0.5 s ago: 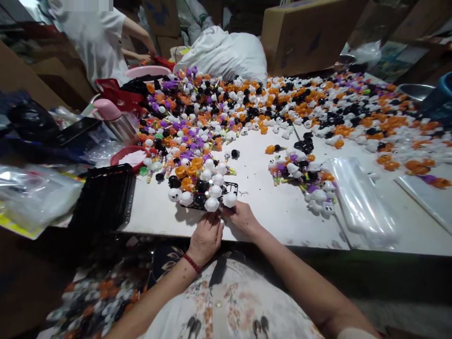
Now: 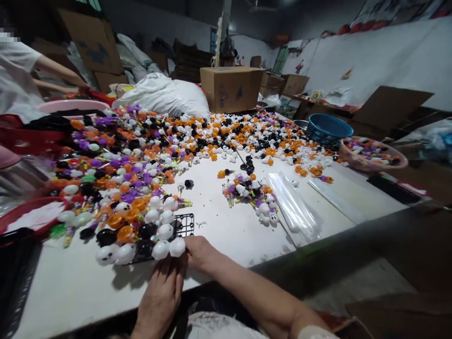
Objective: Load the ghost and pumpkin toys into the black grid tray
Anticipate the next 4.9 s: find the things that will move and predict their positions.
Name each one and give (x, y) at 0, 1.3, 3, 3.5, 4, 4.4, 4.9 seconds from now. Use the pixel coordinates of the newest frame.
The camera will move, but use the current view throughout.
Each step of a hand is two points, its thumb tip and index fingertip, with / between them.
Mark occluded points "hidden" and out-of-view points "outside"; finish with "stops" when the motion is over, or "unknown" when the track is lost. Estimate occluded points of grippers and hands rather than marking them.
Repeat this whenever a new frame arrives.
white ghost toy: hidden (194, 225) (175, 228) stops
white ghost toy: hidden hidden (195, 203) (179, 210) hidden hidden hidden
white ghost toy: hidden hidden (212, 193) (212, 193) (205, 195) (205, 192) (182, 204)
left hand: (178, 278)/(184, 263) (182, 274)/(181, 255) (170, 262)/(176, 237) (187, 231)/(185, 218) (197, 226)/(194, 207) (183, 221)/(186, 205) (182, 220)/(184, 206)
right hand: (181, 256)/(179, 253) (188, 238)/(190, 236) (184, 219)/(186, 219) (179, 228)/(175, 226) (190, 212)/(191, 205) (202, 206)/(203, 205) (179, 215)/(175, 212)

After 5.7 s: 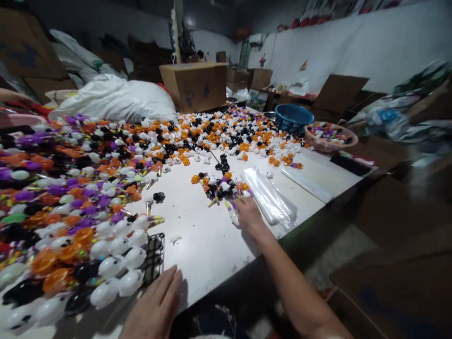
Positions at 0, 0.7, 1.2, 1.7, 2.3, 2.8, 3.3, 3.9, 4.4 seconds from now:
orange pumpkin toy: hidden (238, 180) (178, 223) (157, 254) (155, 260) (167, 255) (155, 275) (154, 269) hidden
left hand: (175, 294)/(183, 270) (174, 286)/(168, 266) (167, 290)/(163, 273) (168, 290)/(164, 274) (169, 291)/(163, 276) (165, 293)/(163, 283) (162, 293)/(161, 283) (162, 294)/(162, 286) (157, 276)/(170, 257)
right hand: (237, 207)/(231, 204) (240, 190)/(242, 186) (184, 237)/(187, 235) (172, 262)/(171, 259) (173, 260)/(171, 260) (158, 273)/(163, 272) (157, 283)/(153, 279) (225, 209)/(218, 206) (203, 222)/(201, 222)

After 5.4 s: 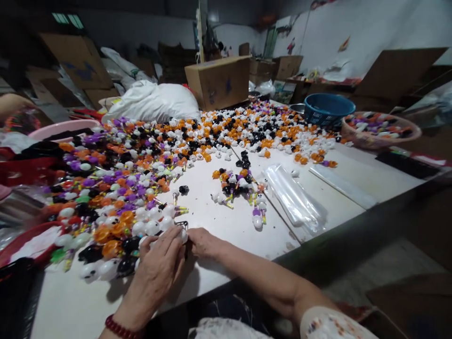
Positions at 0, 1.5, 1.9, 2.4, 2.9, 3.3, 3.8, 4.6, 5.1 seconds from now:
white ghost toy: (169, 211) (169, 211) (169, 211) (169, 211) (169, 211) (169, 211) (169, 211) (169, 211) (173, 221)
orange pumpkin toy: hidden hidden hidden hidden hidden hidden (218, 180) (181, 213) (185, 224)
left hand: (182, 249)/(186, 243) (185, 246)/(185, 230) (191, 234)/(187, 216) (191, 234)/(186, 218) (191, 236)/(187, 219) (192, 236)/(188, 220) (193, 238)/(188, 220) (192, 237)/(188, 218) (195, 225)/(192, 211)
right hand: (189, 248)/(184, 247) (185, 232)/(184, 228) (184, 239)/(184, 236) (229, 183)/(233, 181) (231, 185)/(241, 181) (234, 184)/(240, 184) (215, 196)/(215, 196) (185, 224)/(181, 222) (180, 226)/(175, 219)

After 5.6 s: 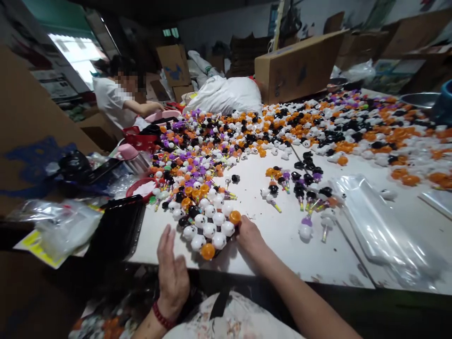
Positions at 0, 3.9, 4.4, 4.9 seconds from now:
white ghost toy: (198, 243) (189, 235) stops
white ghost toy: (227, 209) (227, 222) stops
orange pumpkin toy: (208, 251) (191, 250) stops
white ghost toy: (219, 240) (204, 246) stops
white ghost toy: (227, 229) (218, 240) stops
orange pumpkin toy: (235, 218) (231, 235) stops
left hand: (182, 253)/(175, 230) (173, 237)/(177, 235) (173, 237)/(177, 236) (157, 239)/(164, 236)

